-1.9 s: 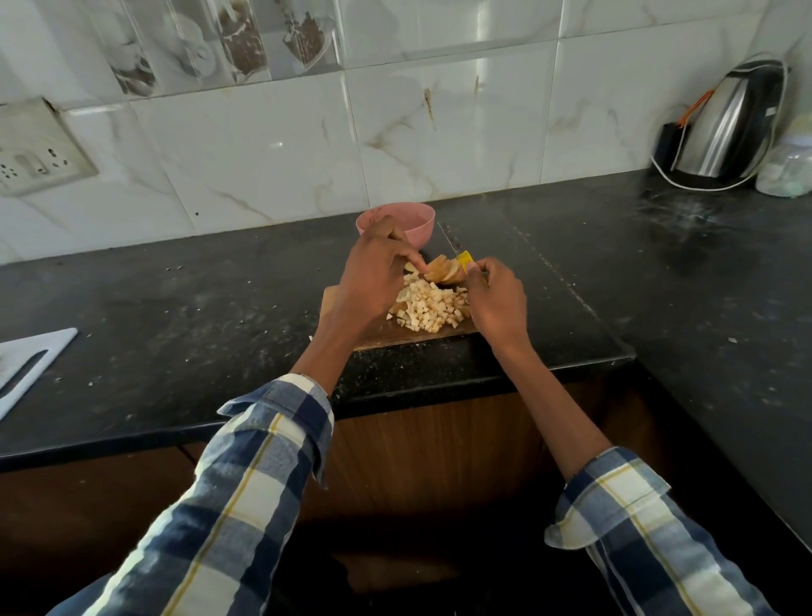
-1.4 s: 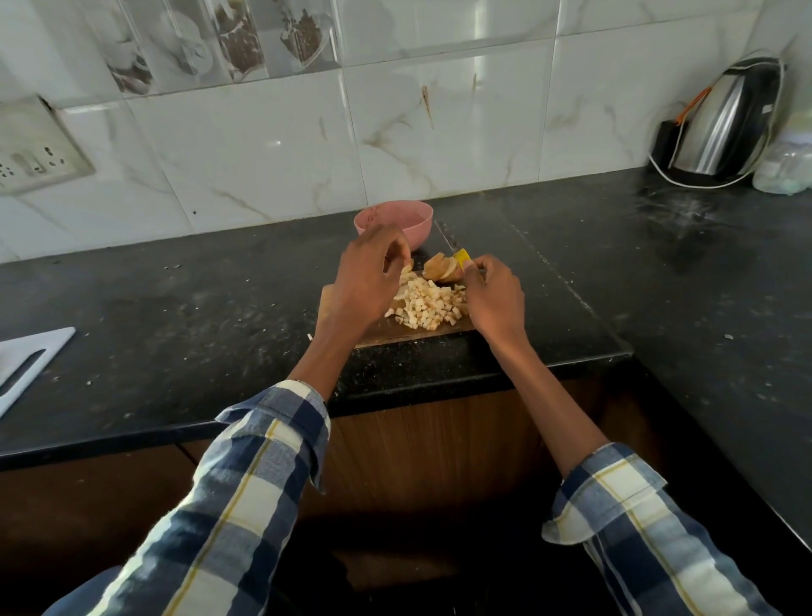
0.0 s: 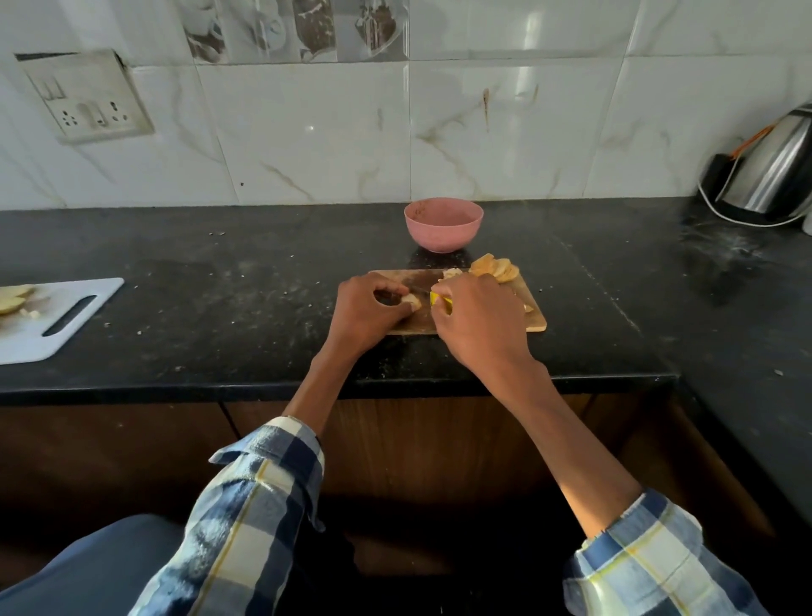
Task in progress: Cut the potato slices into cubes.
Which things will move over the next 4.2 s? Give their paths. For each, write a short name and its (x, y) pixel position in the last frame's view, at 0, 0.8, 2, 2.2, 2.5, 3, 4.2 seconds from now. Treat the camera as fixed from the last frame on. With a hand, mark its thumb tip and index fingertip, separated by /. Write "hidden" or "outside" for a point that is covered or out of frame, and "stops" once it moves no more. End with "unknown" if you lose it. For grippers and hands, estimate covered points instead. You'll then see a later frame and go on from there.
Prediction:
yellow-handled knife: (435, 298) (446, 303) (456, 296) (453, 307) (440, 304) (429, 300) (462, 295)
right hand: (432, 294)/(435, 289) (447, 299)/(448, 287) (460, 291)/(463, 286) (455, 302)/(458, 294) (439, 302)/(445, 291) (427, 297)/(435, 288) (465, 290)/(469, 276)

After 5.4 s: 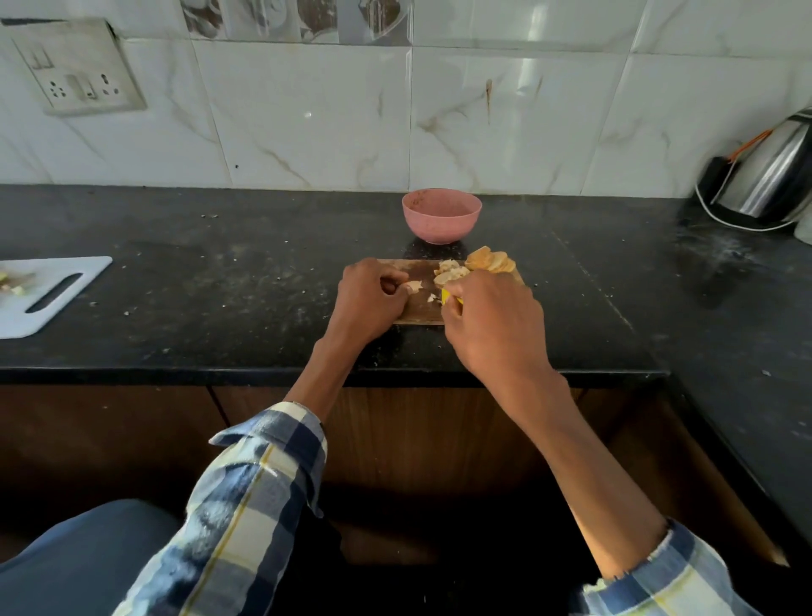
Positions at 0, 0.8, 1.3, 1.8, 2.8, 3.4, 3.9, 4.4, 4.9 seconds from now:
yellow-handled knife: (445, 295) (435, 284) (438, 303) (418, 292) (517, 250) stops
round potato slice: hidden hidden hidden hidden hidden hidden (485, 251) (487, 248) (468, 233)
left hand: (407, 288)/(408, 278) (401, 288)/(405, 278) (398, 290)/(396, 283) (390, 290)/(397, 282) (452, 244)/(452, 247) (487, 248)/(479, 239) (479, 245)/(480, 244) (488, 248)/(484, 238) (462, 233)/(465, 222)
right hand: (444, 293)/(448, 289) (435, 281)/(440, 273) (438, 298)/(445, 287) (416, 290)/(425, 280) (523, 256)/(511, 265) stops

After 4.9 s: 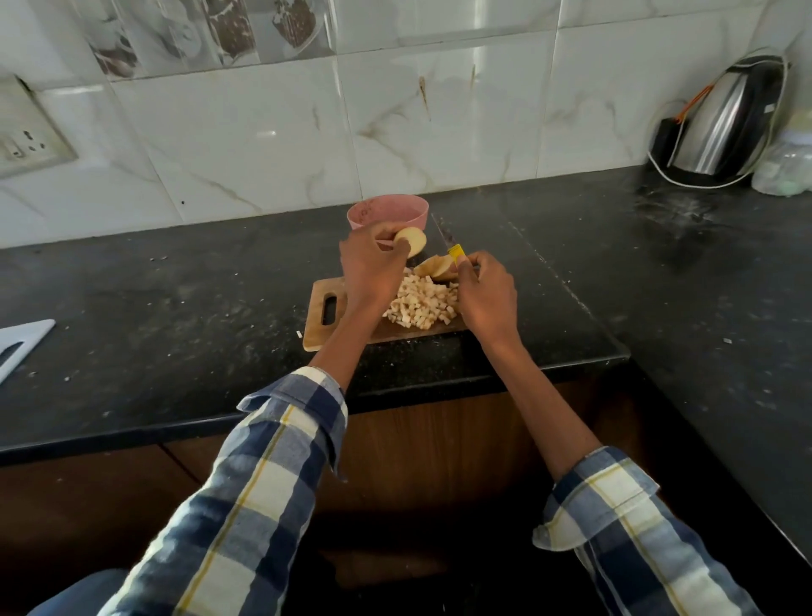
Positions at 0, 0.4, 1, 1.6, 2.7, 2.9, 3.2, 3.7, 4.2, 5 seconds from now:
yellow-handled knife: (457, 251) (454, 249) (441, 250) (400, 279) (378, 322) (383, 317) (360, 306) (365, 309) (372, 314) (361, 306)
round potato slice: (410, 240) (351, 289) (358, 304) stops
left hand: (403, 242)/(405, 230) (341, 291)/(351, 276) (373, 302)/(357, 300) (370, 309)/(357, 294) (364, 308)/(356, 293) (363, 311)/(355, 293) (361, 312)/(355, 297) (360, 311)/(353, 293) stops
right hand: (463, 256)/(457, 266) (459, 255)/(456, 261) (449, 261)/(446, 267) (406, 283)/(408, 276) (376, 321)/(383, 309) (378, 316)/(385, 309) (358, 302)/(368, 302) (360, 313)/(371, 299) (369, 312)/(377, 306) (356, 307)/(367, 292)

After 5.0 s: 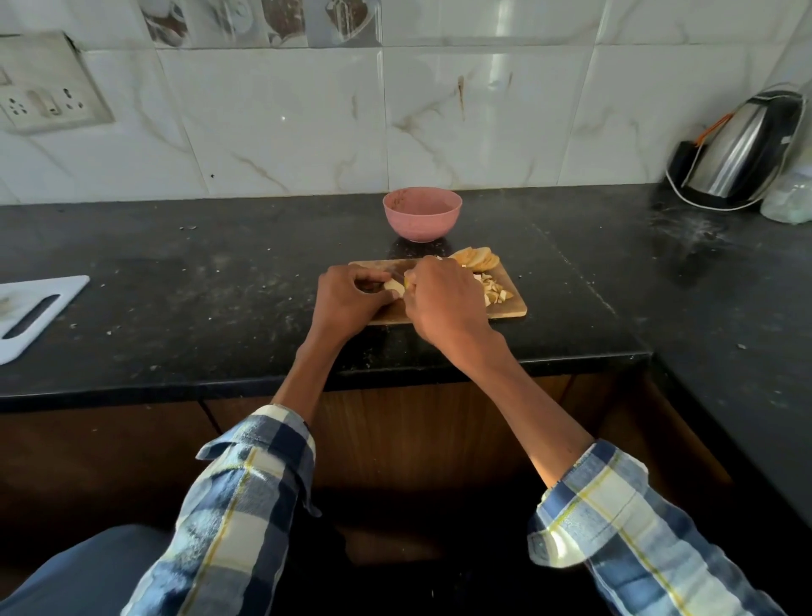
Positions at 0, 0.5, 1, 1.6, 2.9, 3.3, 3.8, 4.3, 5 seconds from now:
yellow-handled knife: (406, 286) (425, 293) (401, 283) (438, 261) (444, 275) (444, 278) (432, 293) (420, 289) (431, 280)
left hand: (393, 293)/(387, 276) (393, 293)/(386, 276) (386, 291)/(384, 278) (380, 296)/(410, 274) (389, 291)/(388, 274) stops
right hand: (403, 286)/(412, 273) (427, 291)/(435, 294) (401, 286)/(411, 271) (441, 269)/(442, 247) (453, 280)/(452, 256) (450, 280)/(451, 256) (432, 298)/(430, 278) (419, 291)/(416, 282) (431, 279)/(433, 264)

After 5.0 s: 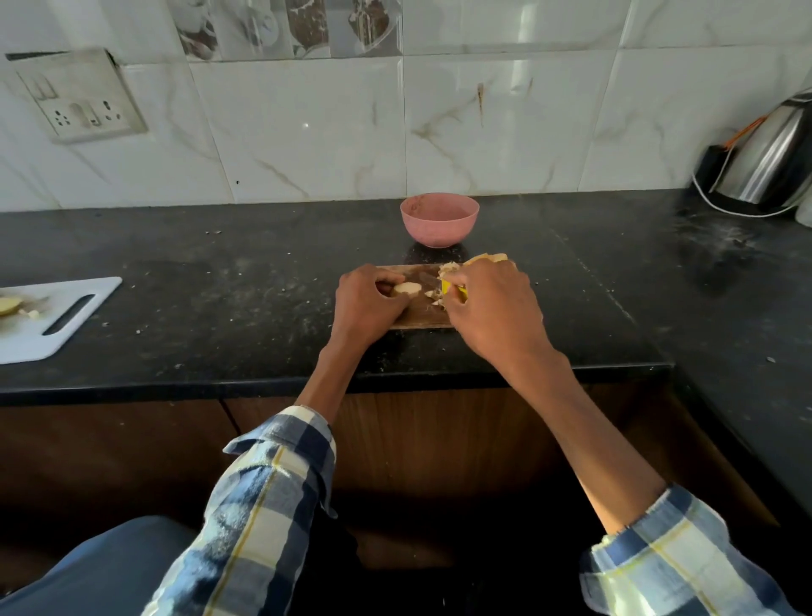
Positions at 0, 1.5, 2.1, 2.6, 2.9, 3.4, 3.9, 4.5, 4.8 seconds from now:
yellow-handled knife: (445, 286) (436, 302) (418, 290) (421, 284) (410, 290) (406, 305) (412, 310) (449, 296) (450, 300)
left hand: (406, 295)/(399, 279) (400, 295)/(396, 283) (393, 292)/(395, 288) (390, 291)/(392, 285) (390, 291)/(394, 288) (390, 292)/(394, 288) (392, 290)/(395, 285) (394, 279)/(403, 262) (401, 271)/(415, 254)
right hand: (446, 285)/(447, 270) (437, 301)/(440, 288) (413, 291)/(421, 278) (419, 284)/(423, 271) (408, 287)/(414, 275) (410, 322)/(409, 318) (415, 329)/(413, 312) (453, 299)/(454, 275) (458, 302)/(453, 281)

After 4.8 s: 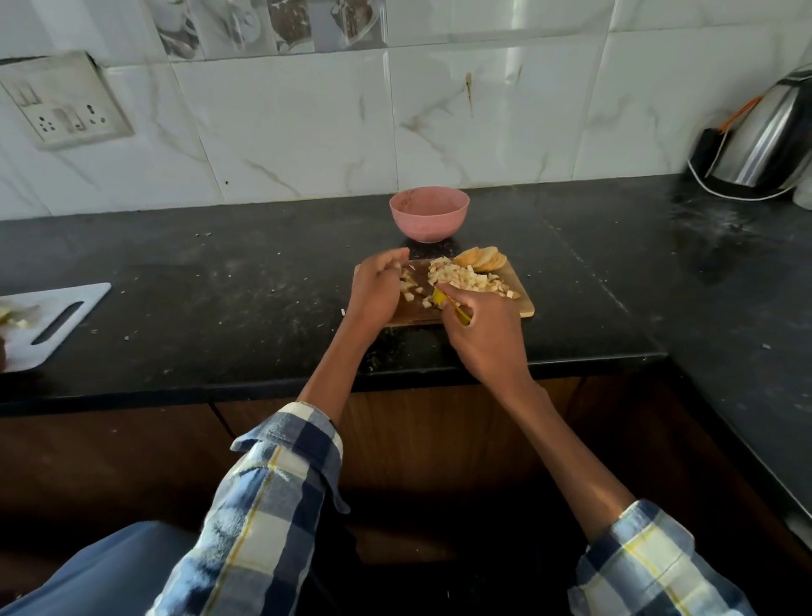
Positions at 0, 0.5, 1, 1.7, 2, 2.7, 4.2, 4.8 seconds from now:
yellow-handled knife: (439, 296) (411, 302) (413, 295) (426, 295) (405, 302) (423, 298) (494, 220) (490, 221)
round potato slice: (409, 285) (402, 281) (396, 284) (390, 285) hidden hidden hidden hidden
left hand: (389, 268)/(404, 250) (378, 287)/(388, 268) (387, 286)/(387, 271) (387, 284)/(388, 275) (383, 285)/(387, 278) (388, 282)/(394, 274) (482, 245)/(468, 251) (483, 254)/(470, 250)
right hand: (447, 298)/(441, 276) (415, 308)/(410, 290) (414, 301)/(415, 276) (422, 301)/(425, 275) (402, 303)/(402, 295) (425, 307)/(426, 282) (503, 228)/(495, 244) (500, 229)/(491, 244)

